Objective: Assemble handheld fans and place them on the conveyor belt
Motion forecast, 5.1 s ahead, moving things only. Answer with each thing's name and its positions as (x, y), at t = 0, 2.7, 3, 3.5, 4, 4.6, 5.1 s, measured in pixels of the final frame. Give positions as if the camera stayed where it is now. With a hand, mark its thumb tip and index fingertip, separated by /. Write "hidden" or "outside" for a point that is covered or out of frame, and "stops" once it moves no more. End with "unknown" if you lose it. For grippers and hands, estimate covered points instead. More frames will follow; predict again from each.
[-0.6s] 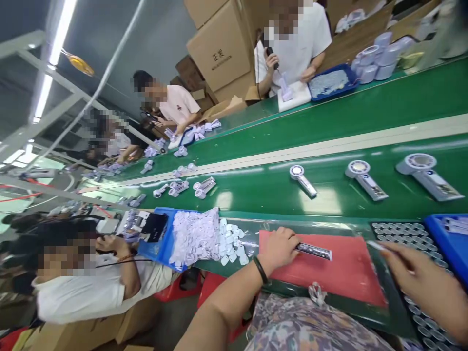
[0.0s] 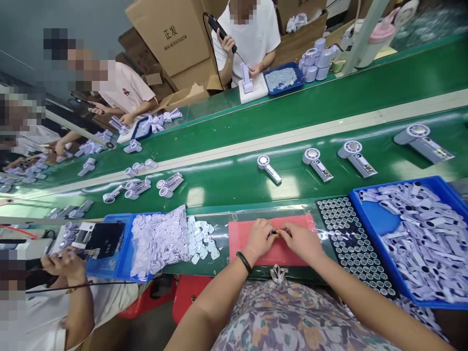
lavender handheld fan: (274, 233) (272, 172) stops
lavender handheld fan: (172, 186) (183, 183) (223, 214) (266, 231) (269, 224) (265, 232) (270, 230)
lavender handle cover: hidden (278, 226) (276, 227) (270, 232) (270, 226) (267, 234) (267, 234)
left hand: (279, 234)/(278, 233) (192, 188)/(189, 183) (223, 219)/(224, 213) (267, 239)/(265, 226) (267, 229)/(268, 230) (266, 236)/(270, 231) (260, 236)/(266, 228)
right hand: (282, 230)/(283, 233) (279, 230)/(280, 222) (281, 227)/(279, 224) (275, 233)/(273, 233) (273, 228)/(272, 225) (274, 234)/(268, 229) (286, 226)/(282, 220)

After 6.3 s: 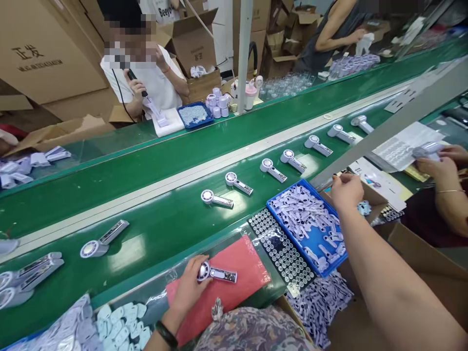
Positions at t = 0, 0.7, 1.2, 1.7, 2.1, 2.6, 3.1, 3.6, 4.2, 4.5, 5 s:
lavender handheld fan: (216, 273) (202, 288) (198, 291) (196, 289) (201, 284) (189, 203) (194, 210) stops
lavender handheld fan: (103, 241) (103, 241) (103, 241) (103, 241) (103, 241) (103, 241) (137, 230) (231, 271) (224, 278) (228, 281) (232, 280)
lavender handle cover: hidden hidden hidden hidden hidden hidden hidden (247, 255) (224, 284) (227, 285) (231, 284)
left hand: (207, 276)/(209, 258) (211, 286)/(210, 264) (211, 285)/(211, 264) (210, 284)/(211, 264) (206, 276)/(208, 257) (180, 210)/(188, 203) (141, 234)/(136, 230) (222, 286)/(221, 278) (223, 285)/(222, 283) (221, 291)/(224, 284) (215, 293)/(221, 280)
right hand: (335, 180)/(339, 178) (217, 273)/(218, 280) (217, 274)/(218, 280) (217, 275)/(215, 276) (241, 258)/(243, 257) (290, 218)/(289, 214) (245, 253)/(240, 254) (249, 263)/(248, 259) (230, 279)/(229, 282) (231, 284)/(224, 278) (240, 271)/(234, 266)

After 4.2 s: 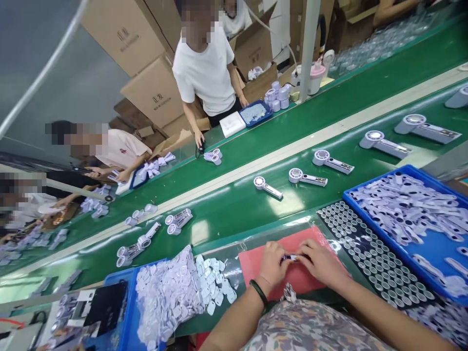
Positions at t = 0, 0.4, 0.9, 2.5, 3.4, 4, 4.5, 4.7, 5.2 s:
lavender handheld fan: (289, 257) (292, 261) (297, 259) (263, 189) stops
lavender handheld fan: (177, 216) (177, 216) (177, 216) (210, 217) (290, 260) (296, 256) (299, 258) (295, 257) (250, 186)
left hand: (292, 257)/(290, 256) (289, 263)/(292, 258) (283, 262)/(289, 253) (211, 223)/(211, 219) (297, 261)/(297, 256) (296, 261)/(300, 258) (296, 263)/(299, 257) (282, 258)/(290, 251) (240, 190)/(249, 183)
right hand: (298, 254)/(297, 257) (299, 261)/(290, 254) (310, 250)/(302, 245) unknown

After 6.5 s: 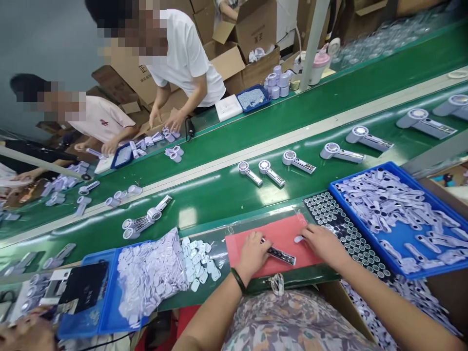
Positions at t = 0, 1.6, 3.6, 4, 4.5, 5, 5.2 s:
lavender handheld fan: (276, 253) (274, 252) (254, 174) stops
lavender handheld fan: (159, 209) (159, 209) (247, 223) (268, 242) (261, 241) (261, 233) (262, 232)
lavender handle cover: (299, 239) (276, 253) hidden hidden hidden hidden hidden
left hand: (268, 250)/(271, 246) (271, 258)/(275, 251) (238, 231)/(240, 222) (249, 246)/(250, 233) (174, 285)/(174, 282) (256, 251)/(260, 243) (305, 257)/(309, 246)
right hand: (304, 236)/(298, 236) (278, 257)/(273, 247) unknown

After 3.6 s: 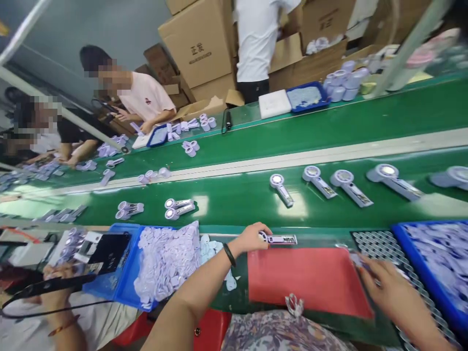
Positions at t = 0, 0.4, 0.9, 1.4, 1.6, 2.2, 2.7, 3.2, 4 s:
lavender handheld fan: (276, 239) (300, 272) (289, 266) (293, 257) (294, 255) (294, 255) (294, 255) (294, 255) (295, 260)
left hand: (267, 246)/(270, 237) (278, 269)/(281, 254) (189, 280)/(189, 277) (290, 281)/(297, 273) (357, 312)/(363, 299) (417, 309)/(404, 296) (424, 300)/(411, 288) (420, 296)/(407, 285) (292, 266)/(295, 250)

